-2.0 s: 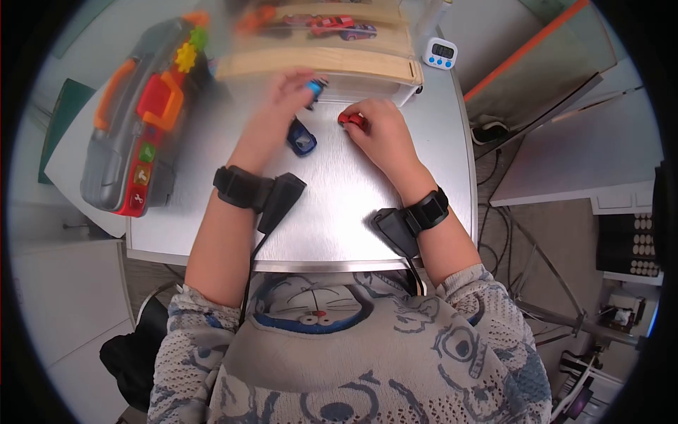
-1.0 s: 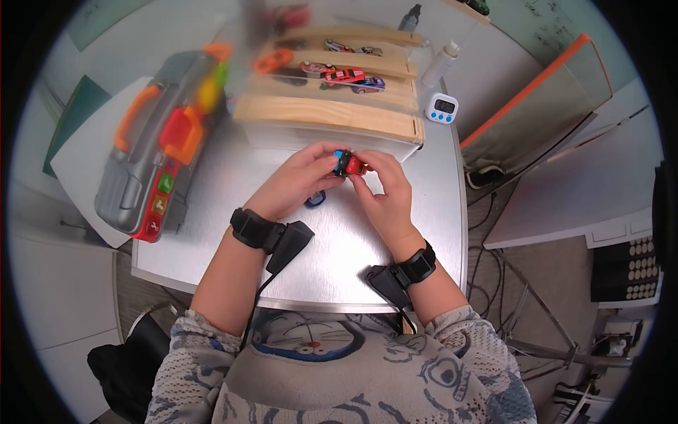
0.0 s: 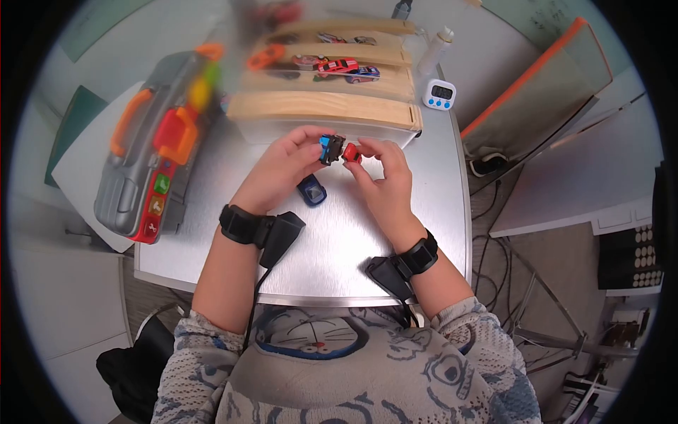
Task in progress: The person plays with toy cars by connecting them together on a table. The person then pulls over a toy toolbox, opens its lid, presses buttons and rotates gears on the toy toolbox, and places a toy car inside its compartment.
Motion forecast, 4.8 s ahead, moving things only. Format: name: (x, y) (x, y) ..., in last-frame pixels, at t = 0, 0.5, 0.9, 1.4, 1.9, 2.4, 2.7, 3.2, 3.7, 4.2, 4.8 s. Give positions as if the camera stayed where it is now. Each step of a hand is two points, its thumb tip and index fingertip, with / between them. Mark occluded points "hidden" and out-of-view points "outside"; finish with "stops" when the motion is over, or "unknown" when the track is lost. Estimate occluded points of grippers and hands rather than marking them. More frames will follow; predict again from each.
left hand: (317, 145)/(332, 134) (320, 145)/(334, 137) (319, 141)/(326, 129) (332, 173)/(330, 124) (337, 189)/(340, 129) (334, 183)/(336, 125) (336, 189)/(342, 129) (335, 182)/(333, 123) (332, 187)/(335, 128) stops

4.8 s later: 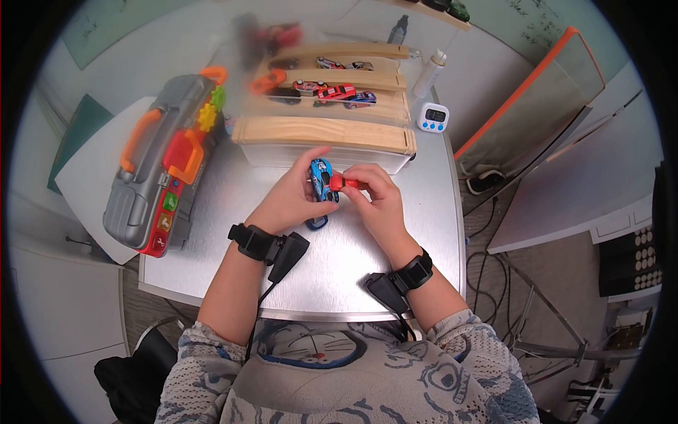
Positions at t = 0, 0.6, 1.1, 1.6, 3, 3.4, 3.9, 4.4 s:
small red toy car: (344, 183) (336, 189) (350, 176) (355, 193) hidden hidden hidden hidden
light blue patterned toy car: (323, 180) (328, 174) (329, 181) (332, 189) (350, 174) (352, 174) (357, 173) (351, 172)
dark blue toy car: (316, 220) (316, 220) (316, 220) (310, 190) (318, 180) (320, 177) (313, 169) (316, 167)
left hand: (333, 210)/(329, 149) (342, 199)/(333, 153) (331, 200)/(328, 154) (326, 203)/(330, 176) (313, 167)/(329, 166) (313, 165)/(329, 161) (306, 158)/(325, 155) (317, 171)/(313, 145)
right hand: (342, 190)/(343, 175) (338, 198)/(334, 179) (345, 184)/(349, 173) (341, 193)/(340, 169) (344, 189)/(351, 160) (347, 188)/(353, 162) (351, 184)/(358, 159) (346, 187)/(354, 164)

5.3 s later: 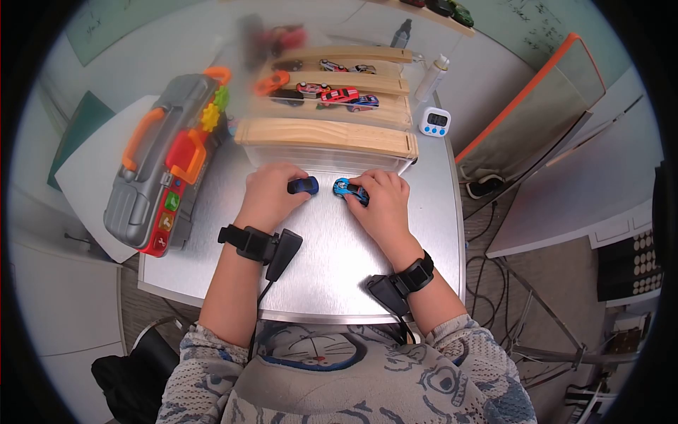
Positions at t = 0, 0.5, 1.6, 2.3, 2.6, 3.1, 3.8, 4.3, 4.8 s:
light blue patterned toy car: (351, 190) (350, 189) hidden (349, 183) (346, 190) (344, 189) (346, 187) (366, 188) (352, 182)
dark blue toy car: (302, 185) (314, 194) (311, 199) (316, 198) stops
left hand: (304, 197)/(305, 181) (314, 205)/(317, 185) (311, 209)/(315, 190) (316, 209)/(314, 190) (316, 214)/(313, 194) (316, 215)/(314, 195) (316, 215)/(313, 195) (316, 213)/(313, 196) (316, 219)/(315, 191)

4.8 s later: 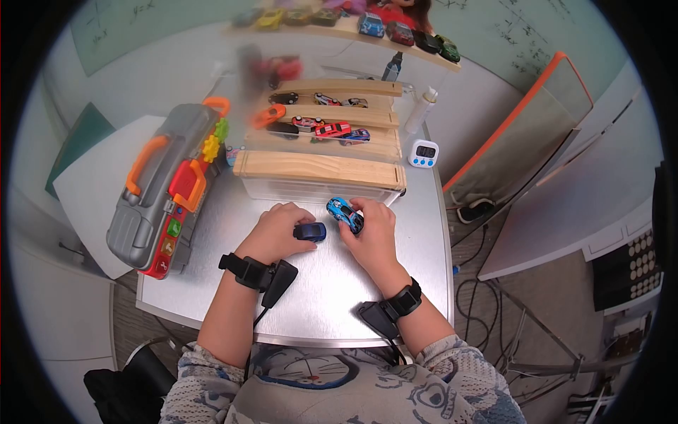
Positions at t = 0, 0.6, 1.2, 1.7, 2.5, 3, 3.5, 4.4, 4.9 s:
light blue patterned toy car: (344, 214) (340, 218) (363, 177) (357, 128) (339, 149) stops
dark blue toy car: (309, 232) (309, 231) (285, 166) (306, 118) (303, 146) stops
gray toy toolbox with orange handles: (165, 189) (165, 189) (165, 189) (165, 189) (165, 189) (155, 223) (239, 260) (337, 223) (333, 223)
left hand: (310, 248)/(309, 222) (309, 245)/(308, 224) (289, 184)/(290, 154) (300, 124)/(301, 112) (202, 202)/(181, 141) (153, 294)/(130, 242) (193, 351)/(197, 304) (279, 281)/(292, 237) (297, 280)/(294, 239)
right hand: (343, 225)/(352, 202) (342, 231)/(346, 208) (365, 193)/(369, 165) (362, 135)/(360, 116) (369, 176)/(372, 155) (370, 279)/(373, 264) (353, 314)/(360, 290) (361, 273)/(393, 217) (361, 274)/(394, 220)

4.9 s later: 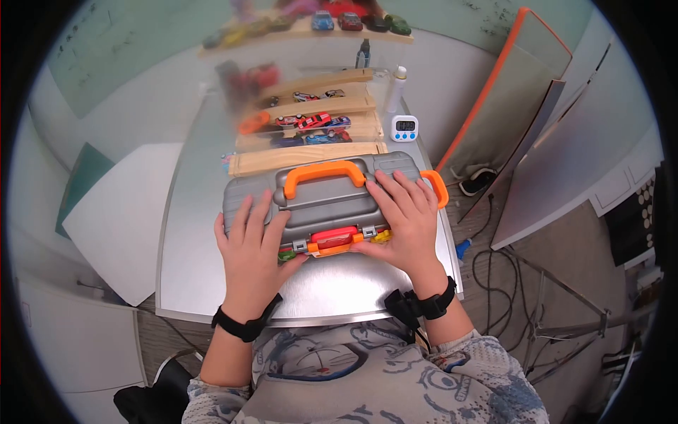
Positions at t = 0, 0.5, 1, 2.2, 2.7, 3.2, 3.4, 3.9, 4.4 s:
right hand: (352, 243)/(371, 184) (349, 243)/(369, 185) (347, 245)/(368, 185) (348, 243)/(369, 186) (348, 238)/(368, 184) (345, 226)/(365, 178) unknown

